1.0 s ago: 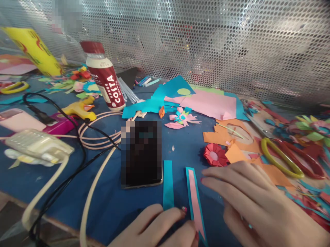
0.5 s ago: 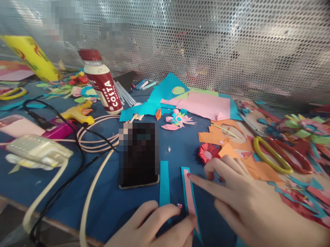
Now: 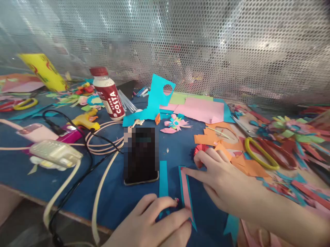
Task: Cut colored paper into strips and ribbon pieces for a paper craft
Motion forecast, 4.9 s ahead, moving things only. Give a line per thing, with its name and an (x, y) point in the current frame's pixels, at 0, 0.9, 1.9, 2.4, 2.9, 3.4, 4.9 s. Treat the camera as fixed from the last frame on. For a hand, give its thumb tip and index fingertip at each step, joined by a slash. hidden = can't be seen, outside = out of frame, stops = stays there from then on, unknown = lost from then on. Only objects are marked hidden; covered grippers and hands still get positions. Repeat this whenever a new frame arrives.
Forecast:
blue ribbon strip with pink center: (186, 193) (188, 203) (186, 196) (186, 196) (187, 192) (187, 192) (186, 196)
plain blue ribbon strip: (163, 185) (163, 185) (169, 195) (170, 200) stops
plain blue ribbon strip: (232, 225) (227, 219) (202, 196) (201, 197) (201, 192) (204, 190) (206, 200)
left hand: (183, 235)/(191, 226) outside/(181, 228) (177, 235)/(189, 218) (180, 217)/(194, 212) (175, 218)/(192, 213) (174, 221)/(200, 217) (163, 228)/(198, 214)
right hand: (203, 175)/(181, 169) outside/(217, 235) (206, 211)/(187, 199) (210, 210)/(192, 188) (205, 201)/(189, 187) (201, 209)/(190, 197) (214, 209)/(192, 176)

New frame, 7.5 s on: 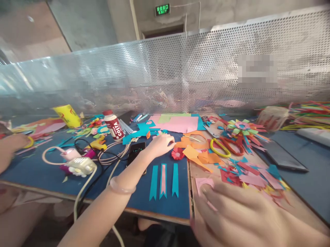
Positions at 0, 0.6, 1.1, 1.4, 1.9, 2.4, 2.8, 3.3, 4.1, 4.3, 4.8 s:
red paper flower: (177, 154) (177, 154) (174, 153) (171, 152) (166, 154) (172, 149) (176, 143) (173, 146) (172, 150) stops
orange paper scrap: (192, 154) (192, 154) (192, 154) (192, 154) (192, 154) (192, 154) (192, 154) (192, 139) (172, 130) (167, 128) (167, 129)
pink paper with oval cutout: (205, 188) (205, 188) (205, 188) (205, 188) (205, 188) (205, 188) (205, 188) (205, 188) (205, 188) (210, 180) hidden
left hand: (174, 143)/(173, 144) (164, 197)/(167, 172) (174, 197)/(171, 168) (170, 191)/(168, 164) (165, 188)/(168, 167) (172, 145)/(170, 143) (176, 139)/(176, 139) (171, 141)/(172, 143) (171, 130)/(170, 131) (165, 128)/(164, 130) (164, 129)/(164, 131)
right hand: (214, 226)/(194, 214) (183, 197)/(171, 176) (181, 157)/(178, 158) (177, 156)/(176, 158) (173, 159)/(170, 159) (190, 159)/(179, 156) (190, 157)/(190, 146) (193, 143)/(191, 139) (194, 178)/(188, 157) (205, 216)/(189, 196) (187, 162)/(187, 162)

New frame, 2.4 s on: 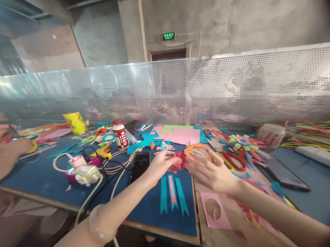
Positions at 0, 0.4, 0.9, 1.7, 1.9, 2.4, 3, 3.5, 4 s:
orange paper scrap: (190, 154) (190, 154) (203, 146) (186, 140) (179, 139) (177, 140) (177, 142) (178, 142) (191, 150)
pink paper with oval cutout: (215, 210) (215, 210) (215, 210) (215, 210) (217, 195) hidden hidden (230, 198) (230, 198)
left hand: (180, 157)/(177, 154) (181, 151)/(181, 151) (177, 153)/(178, 154) (178, 142)/(176, 143) (172, 140)/(170, 141) (171, 140)/(170, 142) (173, 141)/(173, 143) (176, 141)/(174, 142) (184, 145)/(183, 145)
right hand: (197, 172)/(186, 168) (196, 170)/(195, 159) (198, 156)/(196, 151) (201, 192)/(195, 170) (214, 233)/(197, 211) (192, 175)/(192, 174) (193, 170)/(191, 172) (199, 153)/(197, 160) (204, 150)/(203, 151)

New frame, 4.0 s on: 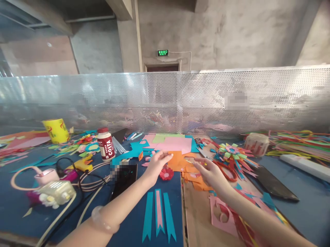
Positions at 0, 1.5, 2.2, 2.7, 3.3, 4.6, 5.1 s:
orange paper scrap: (176, 161) (168, 148) (162, 149) (164, 149) (166, 149) (167, 150) (155, 150)
left hand: (173, 155)/(173, 155) (165, 155)/(163, 156) (167, 155)/(165, 155) (167, 155)/(164, 155) (168, 155)/(165, 157) (169, 156)/(168, 159) (162, 152)/(159, 155)
right hand: (194, 161)/(193, 161) (199, 171)/(197, 171) (206, 159)/(202, 158) (238, 149)/(242, 152) (236, 151)/(239, 151) (249, 144)/(247, 153) (233, 153)/(235, 149)

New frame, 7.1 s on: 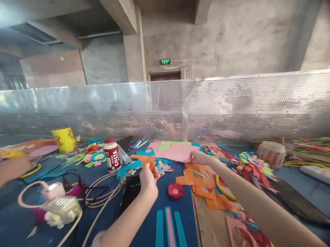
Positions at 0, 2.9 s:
large pink paper sheet: (180, 152) (163, 149)

